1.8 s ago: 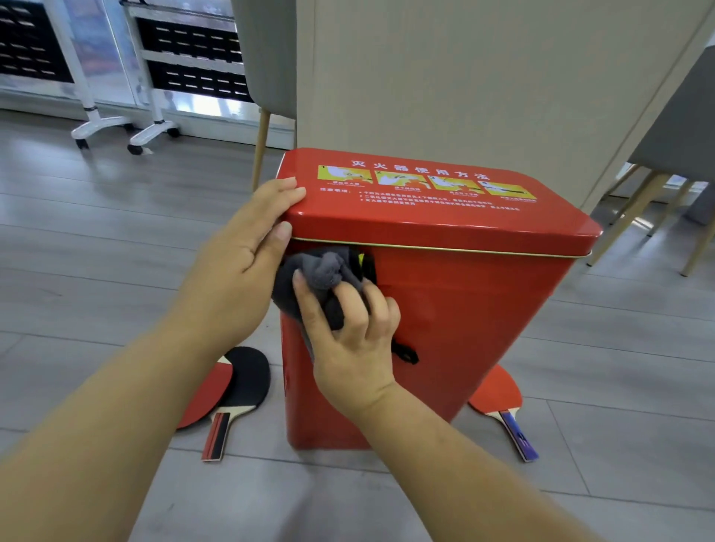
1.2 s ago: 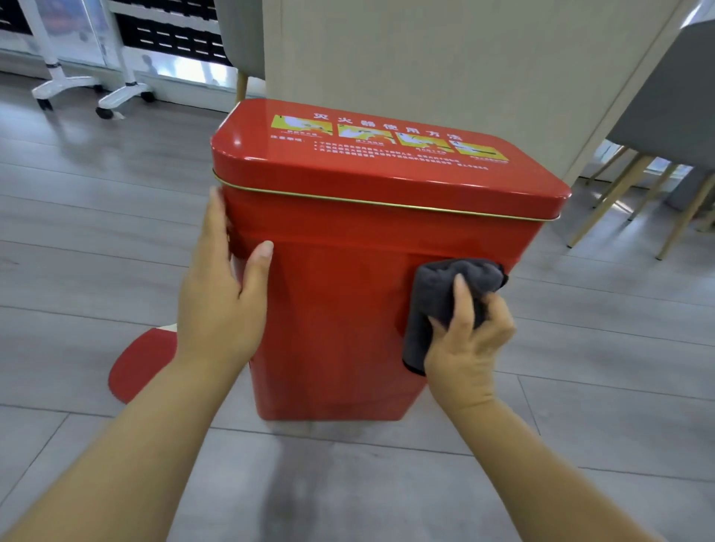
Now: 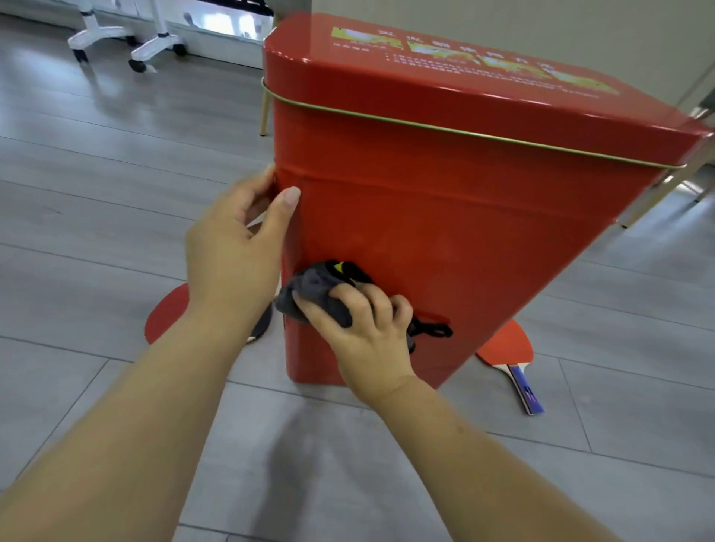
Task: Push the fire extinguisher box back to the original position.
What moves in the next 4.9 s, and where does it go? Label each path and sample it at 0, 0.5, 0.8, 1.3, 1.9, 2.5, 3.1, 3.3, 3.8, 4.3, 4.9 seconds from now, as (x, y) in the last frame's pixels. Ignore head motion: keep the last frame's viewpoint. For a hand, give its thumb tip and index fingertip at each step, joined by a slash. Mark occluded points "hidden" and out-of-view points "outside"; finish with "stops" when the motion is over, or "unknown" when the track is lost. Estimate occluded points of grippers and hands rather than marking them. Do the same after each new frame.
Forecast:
dark gray cleaning cloth: (333, 294) (476, 330) (464, 329) (319, 321) (426, 343) (447, 354) (323, 363) (330, 365) (437, 378) (376, 364) (335, 375)
left hand: (288, 184)/(279, 159) (305, 224)/(282, 199) (306, 228)/(288, 212) (303, 232)/(285, 220) (300, 241)/(282, 233) (315, 289)/(297, 279) (310, 293)/(295, 283) (309, 294)/(295, 282) (310, 293)/(297, 292) (309, 295)/(292, 294) (309, 298)/(290, 288)
right hand: (341, 303)/(305, 285) (469, 329)/(520, 310) (456, 326)/(498, 304) (310, 332)/(285, 313) (430, 354)/(431, 326) (443, 362)/(464, 335) (309, 365)/(287, 355) (322, 370)/(302, 364) (444, 372)/(452, 361) (368, 375)/(358, 358) (309, 399)/(299, 391)

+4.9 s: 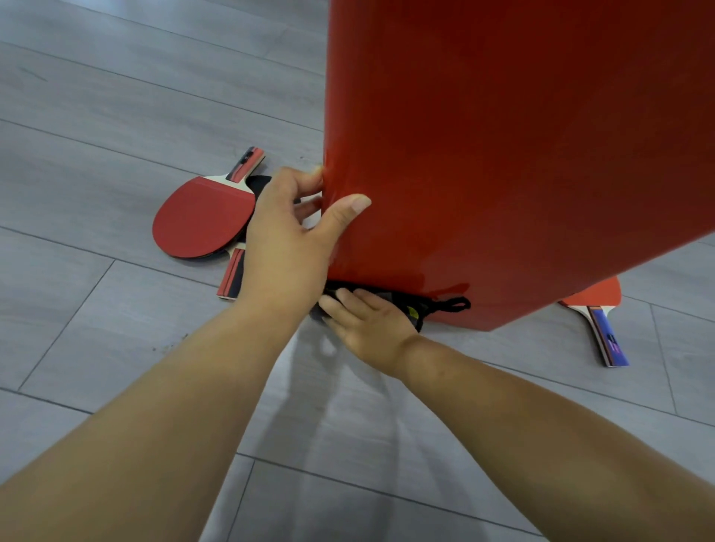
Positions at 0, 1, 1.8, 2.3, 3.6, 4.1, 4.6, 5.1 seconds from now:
red fire extinguisher box: (486, 134) (486, 134) (486, 134) (486, 134) (535, 56) (499, 52) outside outside
dark gray cleaning cloth: (380, 302) (542, 333) (598, 536) outside stops
left hand: (366, 191)/(338, 172) (364, 198)/(334, 168) (436, 377)/(417, 372) (708, 215)/(709, 193) outside outside unknown
right hand: (347, 327)/(335, 316) (552, 354)/(520, 331) (566, 460)/(552, 430) outside unknown

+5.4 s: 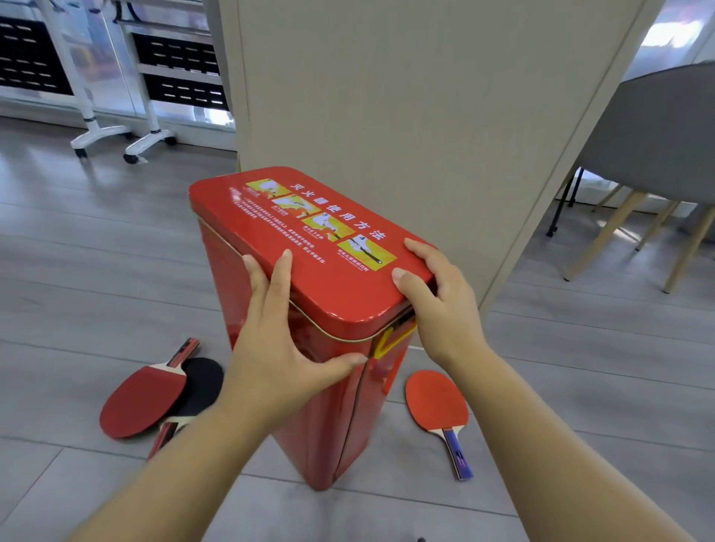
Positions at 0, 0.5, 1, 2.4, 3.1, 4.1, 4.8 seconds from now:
red fire extinguisher box: (313, 313) (331, 317) (331, 320) (253, 332) stops
dark gray cleaning cloth: outside outside outside outside outside outside (148, 516)
left hand: (373, 368)/(288, 243) (340, 373)/(272, 243) (340, 368)/(266, 254) (254, 518)/(247, 512) outside outside/(280, 496) (156, 482)/(180, 445)
right hand: (397, 271)/(401, 236) (394, 290)/(413, 250) (394, 306)/(414, 267) (359, 483)/(358, 458) outside outside/(336, 516) (202, 487)/(210, 448)

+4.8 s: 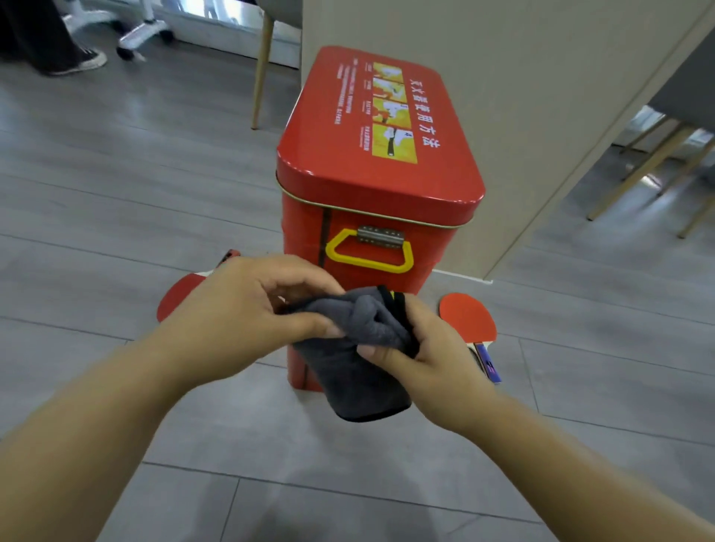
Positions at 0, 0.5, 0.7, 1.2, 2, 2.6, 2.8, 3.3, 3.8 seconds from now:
dark gray cleaning cloth: (357, 349) (446, 208) (400, 197) (298, 207) (374, 244) (391, 288) (361, 282) (328, 324) (321, 310)
left hand: (346, 327)/(361, 298) (299, 185)/(305, 139) (299, 177)/(318, 144) (259, 168)/(298, 148) (263, 171)/(295, 147) (297, 184)/(300, 147) (296, 193)/(295, 148) (305, 209)/(291, 144) (308, 220)/(280, 142)
right hand: (353, 346)/(361, 313) (486, 226)/(501, 181) (442, 221)/(436, 190) (339, 223)/(318, 210) (384, 252)/(365, 246) (388, 294)/(365, 291) (370, 287)/(344, 275) (311, 333)/(297, 324) (300, 318)/(286, 310)

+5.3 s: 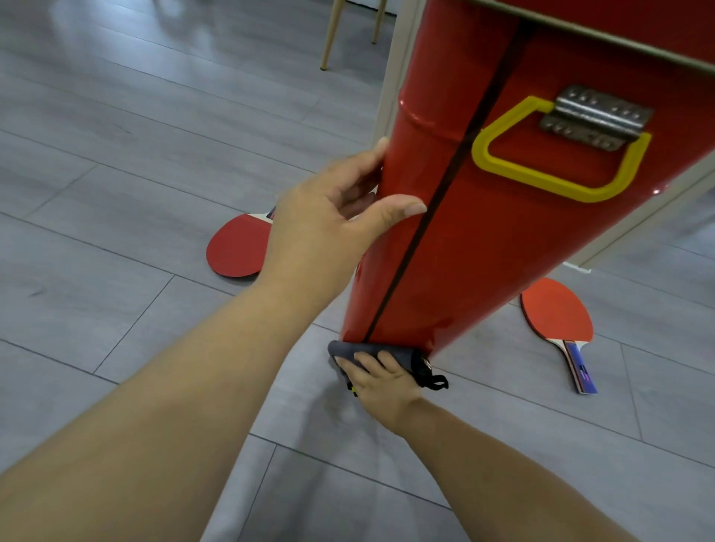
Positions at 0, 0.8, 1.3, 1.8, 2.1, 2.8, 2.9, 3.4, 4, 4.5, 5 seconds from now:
dark gray cleaning cloth: (378, 361) (557, 378) (468, 391) outside outside (453, 384) (459, 388) (581, 521) outside outside outside
left hand: (423, 201)/(393, 145) (418, 193)/(402, 161) (423, 214)/(400, 182) (427, 208)/(410, 184) (424, 214)/(408, 181) (394, 270)/(382, 225) (391, 271)/(378, 230) (389, 318)/(371, 284) (427, 417)/(420, 405) (511, 408)/(500, 395) outside
right hand: (367, 384)/(339, 357) (408, 352)/(393, 340) (419, 421)/(398, 397) (569, 306)/(561, 282) (524, 296)/(510, 291) (418, 438)/(391, 398) (410, 416)/(381, 382) (489, 461)/(444, 429) (540, 499)/(527, 474) (543, 404)/(532, 390) outside

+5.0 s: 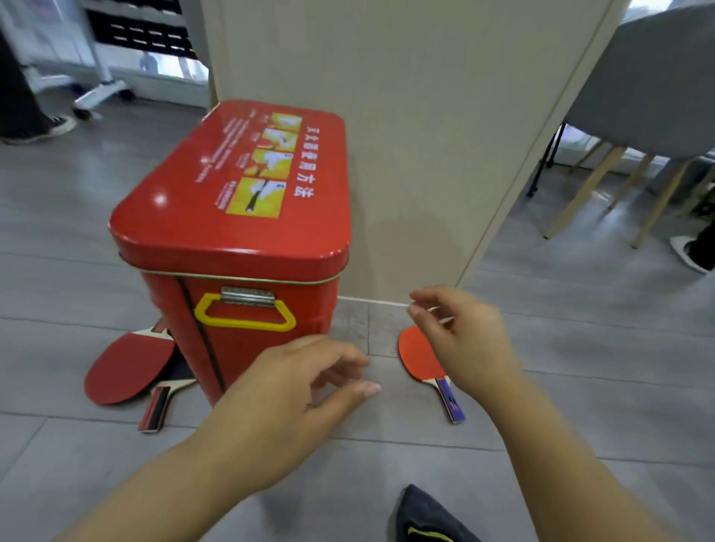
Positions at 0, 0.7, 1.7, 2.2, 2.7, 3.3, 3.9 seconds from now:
red fire extinguisher box: (246, 246) (232, 249) (317, 275) (322, 278) (269, 271) (226, 274) (271, 259)
left hand: (379, 392)/(375, 372) (167, 214)/(150, 159) (257, 249)/(262, 202) (325, 311)/(242, 191) (189, 292)/(185, 184) (170, 295)/(87, 202) (345, 287)/(227, 213)
right hand: (412, 304)/(408, 295) (262, 233)/(288, 181) (424, 218)/(388, 202) (414, 222)/(393, 195) (324, 261)/(328, 215) (283, 260)/(271, 233) (349, 141)/(337, 131)

